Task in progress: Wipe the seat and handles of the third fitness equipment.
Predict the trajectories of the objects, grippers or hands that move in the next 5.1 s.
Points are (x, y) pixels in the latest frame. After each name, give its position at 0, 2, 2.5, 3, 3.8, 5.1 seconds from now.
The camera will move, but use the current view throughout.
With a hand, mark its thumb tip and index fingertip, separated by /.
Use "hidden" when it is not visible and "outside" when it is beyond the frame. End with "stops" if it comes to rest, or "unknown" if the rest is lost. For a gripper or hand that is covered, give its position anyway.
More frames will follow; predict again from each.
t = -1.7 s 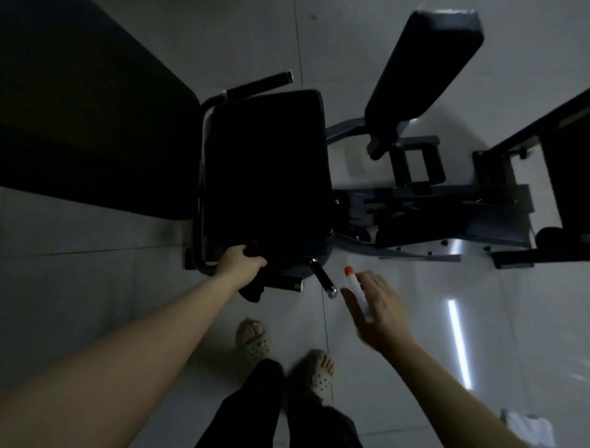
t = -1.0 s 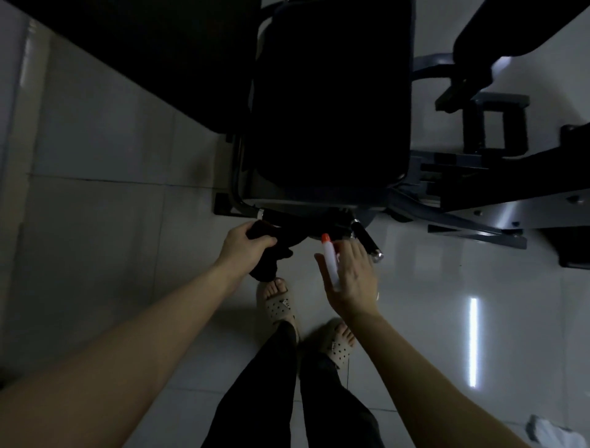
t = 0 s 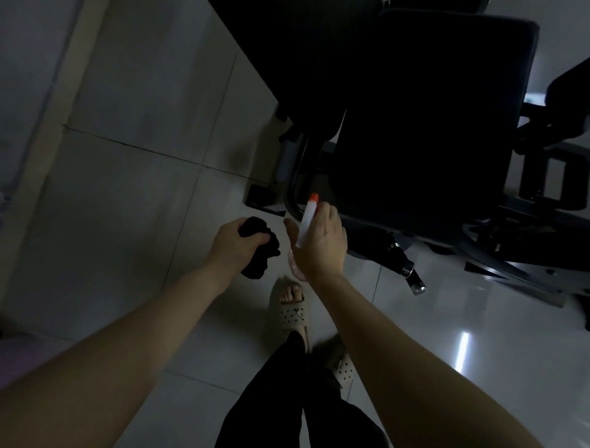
clear spray bottle with red nozzle: (303, 236) hidden hidden outside outside (408, 298)
black cleaning cloth: (260, 248) (437, 97) hidden hidden (460, 159) (416, 310)
left hand: (267, 234)/(265, 225) (471, 123)/(422, 102) (470, 125)/(426, 102) (475, 124)/(426, 104) (482, 164)/(447, 153) (417, 316)/(427, 303)

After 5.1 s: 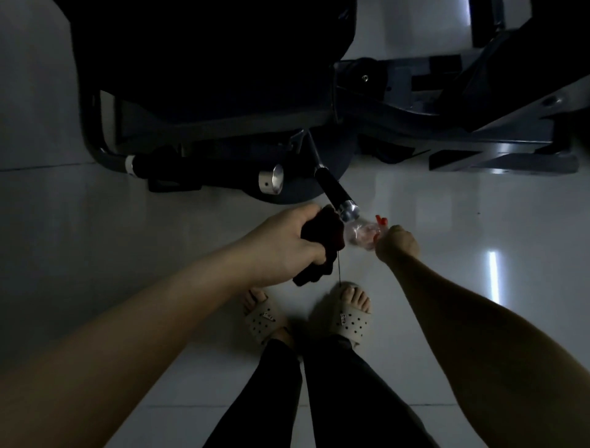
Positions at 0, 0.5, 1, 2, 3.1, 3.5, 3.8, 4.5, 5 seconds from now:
black cleaning cloth: (322, 244) (319, 231) (301, 39) (180, 8) outside outside outside outside outside
left hand: (324, 252)/(338, 227) (335, 230)/(321, 166) (169, 112)/(154, 51) (99, 49)/(72, 51) (128, 62)/(83, 39) (133, 69)/(88, 43) (133, 67)/(87, 43) (115, 54)/(95, 62) (120, 59)/(67, 10)
right hand: (375, 236)/(387, 240) (382, 164)/(366, 164) outside (176, 40)/outside outside outside outside outside outside

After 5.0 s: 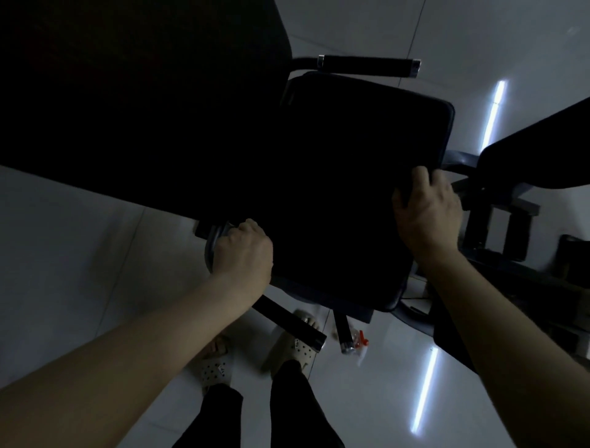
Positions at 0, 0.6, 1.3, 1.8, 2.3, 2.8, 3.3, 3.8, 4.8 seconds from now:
black cleaning cloth: (407, 189) (301, 142) (301, 117) (317, 136) (331, 79) (364, 189) (384, 138) (433, 85) (402, 101)
left hand: (267, 254)/(250, 217) (310, 204)/(284, 175) (309, 206)/(283, 175) (309, 207)/(284, 175) (308, 207)/(285, 175) (309, 208)/(287, 174) (309, 209)/(289, 174) (311, 208)/(297, 190) (315, 204)/(300, 190)
right hand: (399, 189)/(416, 184) (299, 143)/(306, 127) (299, 116)/(309, 109) (312, 134)/(325, 125) (330, 86)/(343, 70) (356, 191)/(370, 175) (379, 145)/(395, 129) (430, 95)/(449, 83) (393, 115)/(409, 95)

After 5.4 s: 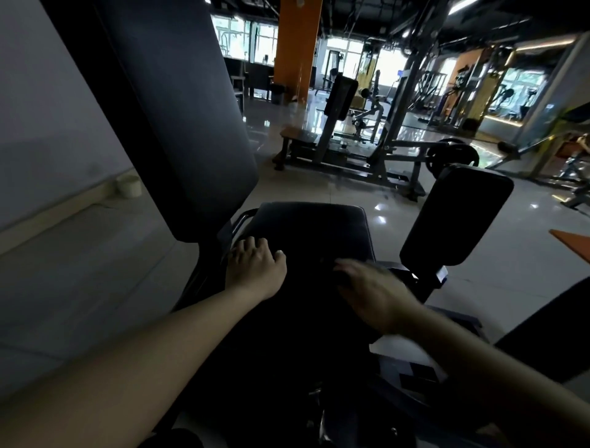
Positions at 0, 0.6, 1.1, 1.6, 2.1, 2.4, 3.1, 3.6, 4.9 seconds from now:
black cleaning cloth: (337, 275) (356, 286) (247, 270) (239, 262) (309, 260) (291, 253) (247, 219) (279, 199) (260, 215)
left hand: (277, 250)/(266, 251) (256, 249)/(256, 256) (218, 278)/(224, 275) (206, 274)/(214, 273) (278, 268)/(268, 251) (278, 243)/(259, 236) (267, 226)/(257, 228) (275, 204)/(268, 207) (260, 216)/(249, 226)
right hand: (338, 285)/(329, 269) (349, 287)/(347, 285) (241, 284)/(249, 280) (235, 271)/(246, 260) (306, 262)/(305, 252) (297, 266)/(297, 250) (307, 263)/(309, 241) (301, 252)/(304, 231) (300, 251)/(305, 231)

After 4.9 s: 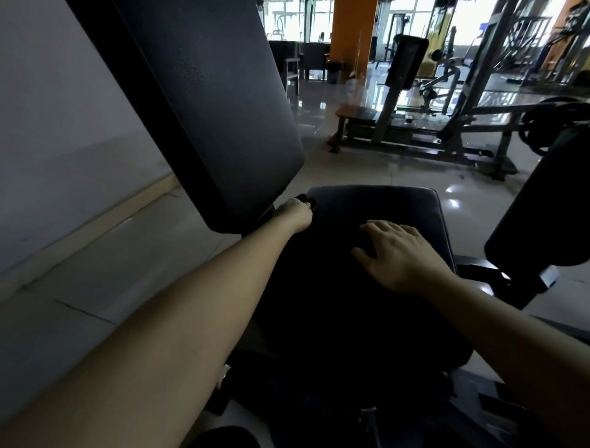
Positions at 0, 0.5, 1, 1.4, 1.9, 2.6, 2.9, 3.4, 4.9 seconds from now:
black cleaning cloth: (306, 202) (284, 231) (274, 253) (288, 224) (265, 265) (230, 300) (249, 278) (252, 295) (303, 321)
left hand: (306, 204)/(295, 215) (282, 232)/(276, 242) (276, 257)/(263, 264) (291, 220)/(280, 233) (262, 264)/(256, 273) (234, 306)/(234, 308) (225, 243)/(249, 242) (239, 303)/(249, 298) (269, 268)/(273, 284)
right hand: (351, 245)/(358, 221) (351, 245)/(358, 221) (351, 248)/(360, 224) (352, 246)/(360, 222) (351, 246)/(361, 224) (354, 248)/(368, 236) (272, 286)/(271, 295) (242, 316)/(253, 288) (309, 353)/(313, 353)

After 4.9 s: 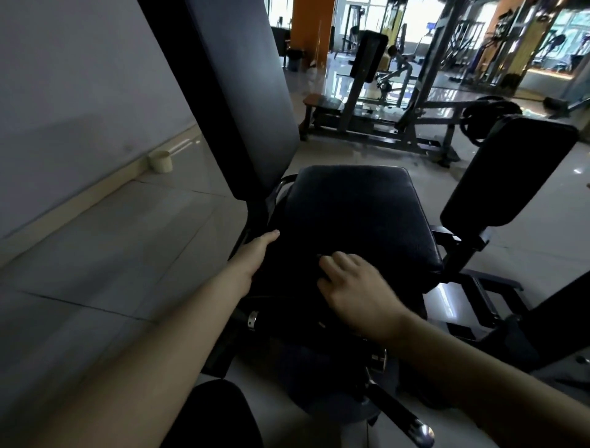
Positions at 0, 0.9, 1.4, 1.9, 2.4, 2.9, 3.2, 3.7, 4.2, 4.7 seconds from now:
black cleaning cloth: (321, 266) (295, 274) (330, 282) (406, 290) (271, 263) (391, 289) (393, 284) (425, 291) (446, 283) (438, 247)
left hand: (285, 230)/(282, 247) (281, 230)/(275, 246) (278, 228)/(275, 245) (276, 229)/(275, 244) (281, 234)/(278, 258) (283, 231)/(276, 230) (350, 232)/(342, 222) (349, 233)/(341, 222) (350, 232)/(341, 220) (391, 227)/(376, 210)
right hand: (328, 288)/(330, 289) (297, 303)/(296, 298) (327, 299)/(334, 299) (397, 287)/(412, 299) (270, 296)/(269, 289) (386, 285)/(390, 291) (380, 287)/(390, 279) (411, 281)/(415, 280) (431, 285)/(447, 266) (445, 250)/(438, 231)

